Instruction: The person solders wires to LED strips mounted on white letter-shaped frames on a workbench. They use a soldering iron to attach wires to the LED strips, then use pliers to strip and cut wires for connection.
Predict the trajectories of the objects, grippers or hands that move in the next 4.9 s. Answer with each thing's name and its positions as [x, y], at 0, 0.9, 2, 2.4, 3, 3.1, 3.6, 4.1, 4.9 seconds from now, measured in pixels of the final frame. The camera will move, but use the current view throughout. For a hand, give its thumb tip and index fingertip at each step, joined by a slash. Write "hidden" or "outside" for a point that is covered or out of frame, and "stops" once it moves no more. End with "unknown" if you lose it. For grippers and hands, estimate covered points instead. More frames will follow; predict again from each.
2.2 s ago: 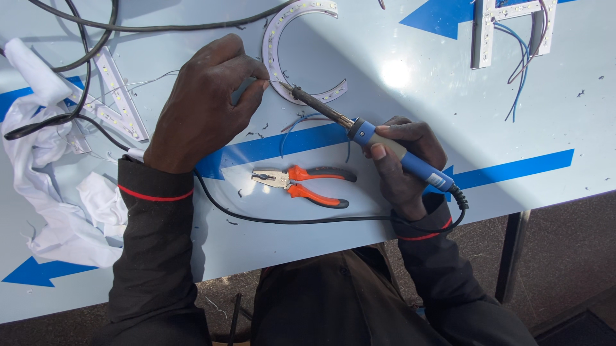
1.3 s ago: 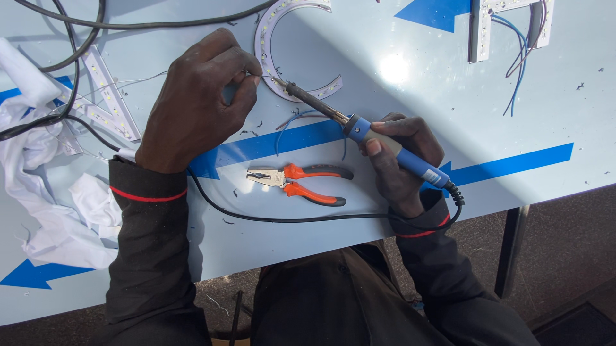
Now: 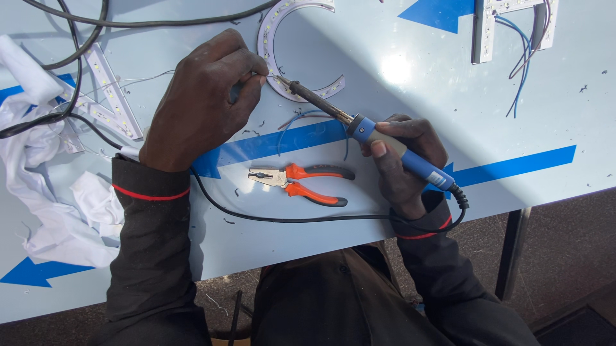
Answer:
soldering iron with blue handle: [368, 133] [445, 115] [445, 142] stops
orange-handled pliers: [292, 180] [292, 180] [294, 180] [335, 213] [341, 161] [342, 161] [424, 163] [340, 180] [322, 171]
thin solder wire strand: [265, 76] [178, 67] stops
short blue wire: [306, 112] [306, 112] [308, 129] [281, 111] [338, 107] [343, 112] [264, 45] [264, 71] [288, 133]
left hand: [258, 76]/[263, 72] [212, 87]/[201, 53] [271, 131]/[274, 127] [243, 141]/[247, 138] [288, 165]/[281, 149] [295, 170]/[288, 153] [240, 131]/[248, 119] [244, 141]/[252, 123] [258, 168]/[264, 152]
right hand: [376, 144]/[382, 130] [466, 131]/[458, 115] [300, 201]/[296, 168] [342, 222]/[320, 179] [324, 190]/[315, 138] [321, 186]/[315, 136] [400, 170]/[390, 136] [319, 188]/[305, 141] [303, 173]/[305, 140]

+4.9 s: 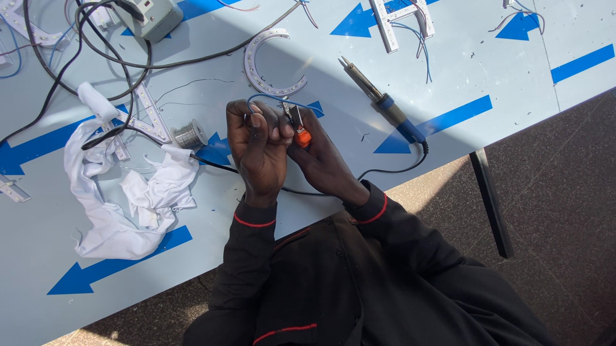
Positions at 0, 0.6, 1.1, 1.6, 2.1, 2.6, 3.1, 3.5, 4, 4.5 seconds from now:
orange-handled pliers: [300, 132] [327, 98] [301, 99] [315, 87] [296, 109] [268, 122] [352, 105] [355, 137] [351, 133] [328, 122]
short blue wire: [269, 96] [175, 93] [282, 80] [294, 80] [249, 142] [173, 75] [283, 105] [302, 87] stops
short reddish-brown wire: [296, 151] [296, 151] [296, 151] [296, 151] [296, 151] [296, 151] [296, 151] [312, 142] [351, 134] [284, 99]
left hand: [253, 117]/[256, 108] [210, 101]/[217, 96] [263, 98]/[260, 101] [273, 111]/[274, 110] [273, 109]/[283, 106] [198, 102]/[218, 101] [272, 129]/[271, 135] [308, 137]/[302, 133] [326, 138]/[327, 131] [320, 127]/[322, 121]
right hand: [289, 141]/[285, 115] [308, 95]/[314, 84] [285, 110]/[292, 76] [298, 94]/[302, 73] [277, 136]/[275, 114] [259, 125]/[261, 108] [334, 122]/[325, 98] [350, 163]/[327, 130] [335, 144]/[325, 117] [313, 123]/[307, 105]

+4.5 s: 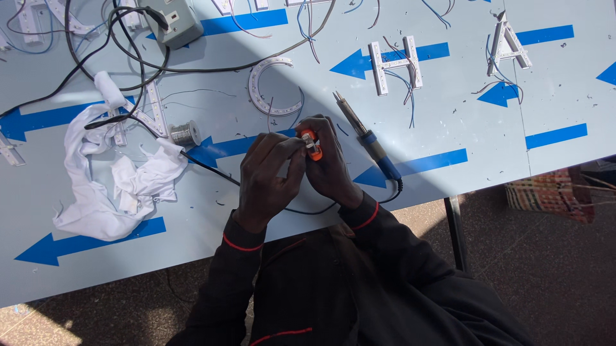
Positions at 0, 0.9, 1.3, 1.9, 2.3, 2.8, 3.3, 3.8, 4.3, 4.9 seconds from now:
orange-handled pliers: [312, 145] [324, 113] [299, 119] [315, 124] [315, 119] [295, 133] [343, 149] [461, 144] [469, 115] [495, 114]
short reddish-brown wire: [270, 117] [222, 65] [295, 93] [313, 102] [294, 126] [214, 87] [280, 133] stops
short blue wire: [410, 90] [410, 90] [410, 90] [410, 90] [410, 90] [410, 90] [410, 90] [405, 106] [484, 89] [494, 63]
short reddish-brown wire: [412, 69] [412, 69] [412, 69] [412, 69] [412, 69] [412, 69] [412, 69] [397, 51] [489, 92] [508, 81]
left hand: [302, 148]/[305, 143] [228, 98]/[251, 101] [281, 116]/[289, 122] [308, 124]/[305, 139] [277, 120]/[281, 130] [228, 100]/[241, 101] [289, 133]/[273, 112] [383, 96]/[388, 100] [475, 99]/[476, 99] [489, 108]/[494, 111]
right hand: [300, 144]/[297, 127] [307, 99]/[309, 93] [288, 134]/[280, 108] [304, 133]/[299, 119] [293, 131]/[293, 114] [272, 133]/[281, 121] [330, 165]/[328, 131] [444, 155]/[436, 138] [452, 118]/[467, 91] [483, 106]/[500, 84]

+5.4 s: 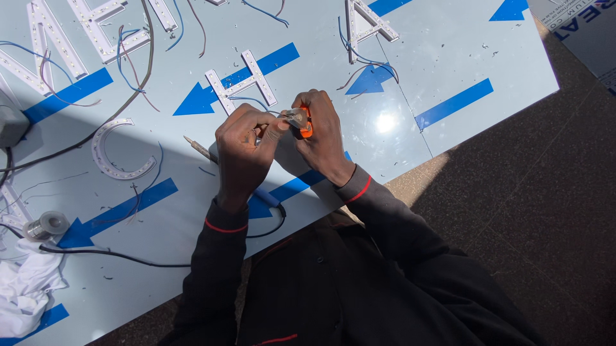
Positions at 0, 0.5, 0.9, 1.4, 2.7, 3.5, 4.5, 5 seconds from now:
orange-handled pliers: [301, 121] [301, 117] [308, 105] [292, 115] [338, 104] [318, 135] [285, 126] [285, 124]
short blue wire: [250, 99] [265, 108] [274, 128] [274, 128] [274, 128] [268, 124] [212, 106] [124, 85]
short reddish-brown wire: [274, 115] [204, 49] [266, 70] [284, 111] [249, 31] [338, 113] stops
left hand: [281, 115]/[276, 122] [225, 86]/[240, 88] [254, 106]/[262, 109] [260, 125]/[267, 133] [263, 69]/[273, 86] [279, 131]/[279, 132] [253, 130]/[248, 138] [181, 97]/[195, 92]
right hand: [291, 115]/[291, 107] [276, 120]/[283, 109] [294, 124]/[286, 97] [282, 135]/[270, 112] [310, 110]/[313, 101] [313, 144]/[306, 120] [267, 120]/[276, 110] [261, 132]/[273, 115]

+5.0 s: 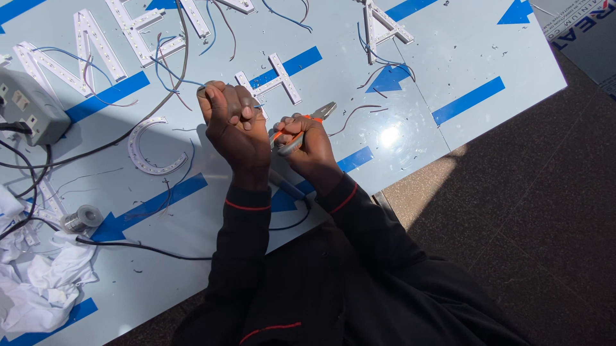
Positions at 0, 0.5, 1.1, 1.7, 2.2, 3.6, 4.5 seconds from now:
orange-handled pliers: [308, 122] [293, 100] [299, 93] [281, 115] [375, 99] [415, 85] [360, 111]
short blue wire: [176, 77] [277, 89] [288, 94] [202, 81] [302, 103] [350, 113] [350, 113]
short reddish-brown wire: [372, 72] [372, 72] [372, 72] [372, 72] [372, 72] [412, 81] [324, 42]
left hand: [220, 92]/[232, 88] [260, 91]/[267, 98] [274, 98]/[279, 99] [239, 91]/[260, 102] [296, 109]/[288, 112] [413, 86]/[422, 85] [346, 64]/[354, 68]
right hand: [285, 129]/[297, 114] [289, 117]/[281, 91] [278, 102]/[279, 94] [272, 128]/[270, 117] [348, 105]/[349, 91] [402, 73]/[413, 59] [337, 104]/[344, 104]

